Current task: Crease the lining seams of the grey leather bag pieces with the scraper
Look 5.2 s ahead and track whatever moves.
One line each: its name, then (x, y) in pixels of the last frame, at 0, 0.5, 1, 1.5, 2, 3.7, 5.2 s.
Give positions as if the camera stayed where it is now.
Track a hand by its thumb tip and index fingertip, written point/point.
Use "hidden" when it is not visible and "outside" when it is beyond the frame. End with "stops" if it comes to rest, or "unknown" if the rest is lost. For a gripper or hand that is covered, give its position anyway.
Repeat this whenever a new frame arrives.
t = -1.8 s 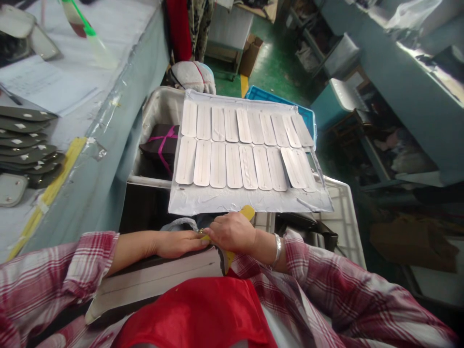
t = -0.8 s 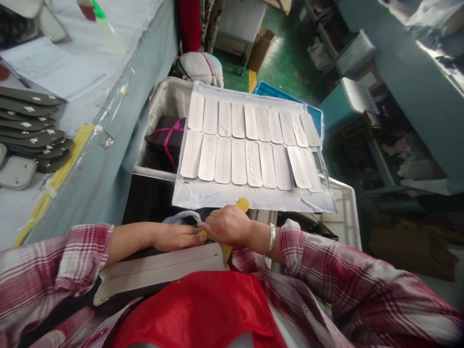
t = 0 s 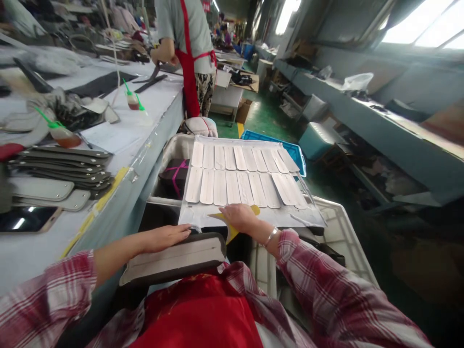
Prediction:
yellow plastic scraper: (232, 223) (223, 234) (232, 230) (254, 282) (244, 275) (226, 263) (219, 258)
left hand: (191, 233)/(194, 228) (204, 240)/(205, 240) (213, 276)/(209, 235) (223, 263)/(219, 232) (222, 260)/(223, 232) (205, 258)/(217, 236) (209, 252)/(218, 236)
right hand: (218, 213)/(224, 216) (204, 223)/(210, 227) (229, 218)/(230, 223) (246, 262)/(243, 278) (241, 274)/(239, 271) (225, 264)/(222, 261) (220, 261)/(212, 252)

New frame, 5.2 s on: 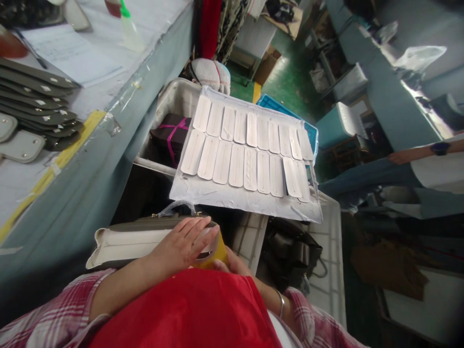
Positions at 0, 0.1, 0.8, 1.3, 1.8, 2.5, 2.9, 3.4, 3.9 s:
yellow plastic scraper: (215, 255) (215, 254) (226, 261) (234, 265) (231, 290) (243, 273) (268, 258) (233, 213) (195, 236)
grey leather bag with white lining base: (149, 245) (148, 244) (148, 240) (150, 247) (151, 250) (157, 248) (148, 254) (153, 246) (162, 252)
left hand: (204, 245)/(217, 228) (200, 242)/(216, 228) (202, 248)/(214, 230) (199, 260)/(212, 226) (204, 273)/(213, 225) (215, 268)/(221, 228) (209, 264)/(209, 225) (213, 271)/(213, 230) (60, 251)/(94, 231)

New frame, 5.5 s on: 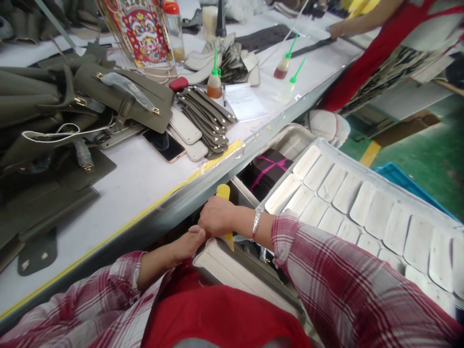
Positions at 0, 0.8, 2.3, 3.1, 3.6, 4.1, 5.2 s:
yellow plastic scraper: (225, 215) (232, 223) (254, 264) (287, 331) (194, 331) outside hidden
grey leather bag with white lining base: (243, 276) (245, 285) (237, 300) (239, 305) (221, 260) (231, 294) (239, 307)
left hand: (208, 229)/(209, 243) (211, 240)/(205, 254) (207, 226)/(222, 231) (212, 267)/(211, 265) (250, 228)/(237, 224) (252, 289)/(264, 243) (287, 326)/(289, 311)
right hand: (205, 230)/(208, 230) (197, 236)/(211, 236) (238, 243)/(238, 233) (268, 310)/(273, 290) (206, 305)/(200, 300) outside unknown

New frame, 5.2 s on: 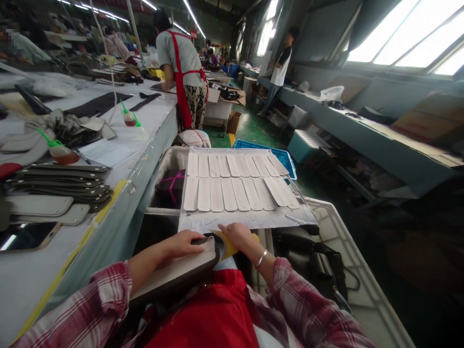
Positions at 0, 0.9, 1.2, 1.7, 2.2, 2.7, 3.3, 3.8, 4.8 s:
yellow plastic scraper: hidden (225, 227) (224, 227) (224, 228) (224, 229) (225, 231) (227, 231) (228, 240) (228, 230)
left hand: (204, 247)/(209, 242) (212, 223)/(215, 235) (209, 221)/(215, 239) (209, 225)/(212, 236) (212, 227)/(209, 246) (214, 228)/(210, 247) (216, 233)/(211, 249) (216, 236)/(213, 248) (205, 235)/(209, 232)

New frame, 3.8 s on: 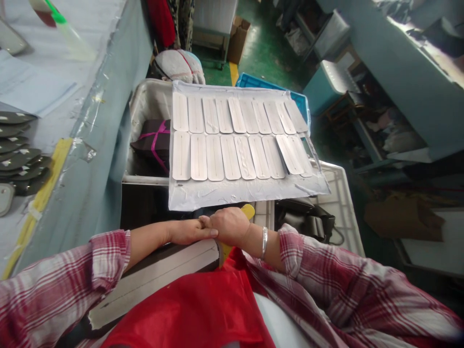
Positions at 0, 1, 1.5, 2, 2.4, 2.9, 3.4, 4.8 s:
yellow plastic scraper: (233, 232) (234, 222) (246, 238) (221, 253) (212, 247) (228, 225) (246, 218) (142, 270)
grey leather bag with white lining base: (156, 283) (154, 287) (158, 283) (144, 287) (141, 284) (146, 302) (152, 289) (125, 297)
left hand: (217, 232)/(214, 238) (201, 241)/(207, 224) (186, 258)/(189, 228) (211, 278)/(206, 235) (208, 280)/(203, 239) (181, 299)/(172, 256) (59, 305)/(96, 277) (89, 282)/(115, 271)
right hand: (201, 225)/(213, 229) (206, 219)/(218, 217) (247, 189)/(241, 227) (221, 203)/(213, 240) (210, 201)/(215, 239) (225, 190)/(222, 217) (243, 199)/(242, 217) (103, 272)/(129, 262)

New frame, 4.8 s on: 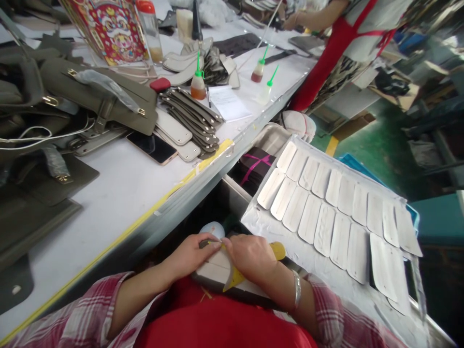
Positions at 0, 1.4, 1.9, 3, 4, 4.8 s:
yellow plastic scraper: (246, 267) (253, 260) (264, 243) (252, 282) (252, 265) (245, 273)
grey leather bag with white lining base: (231, 276) (225, 268) (233, 272) (229, 275) (222, 270) (228, 275)
left hand: (220, 244)/(222, 247) (221, 246)/(222, 243) (211, 249)/(218, 240) (210, 244)/(214, 239) stops
right hand: (226, 244)/(231, 248) (228, 245)/(231, 250) (262, 200)/(251, 234) (234, 259)/(222, 248) (228, 257)/(212, 239) (230, 255)/(215, 241)

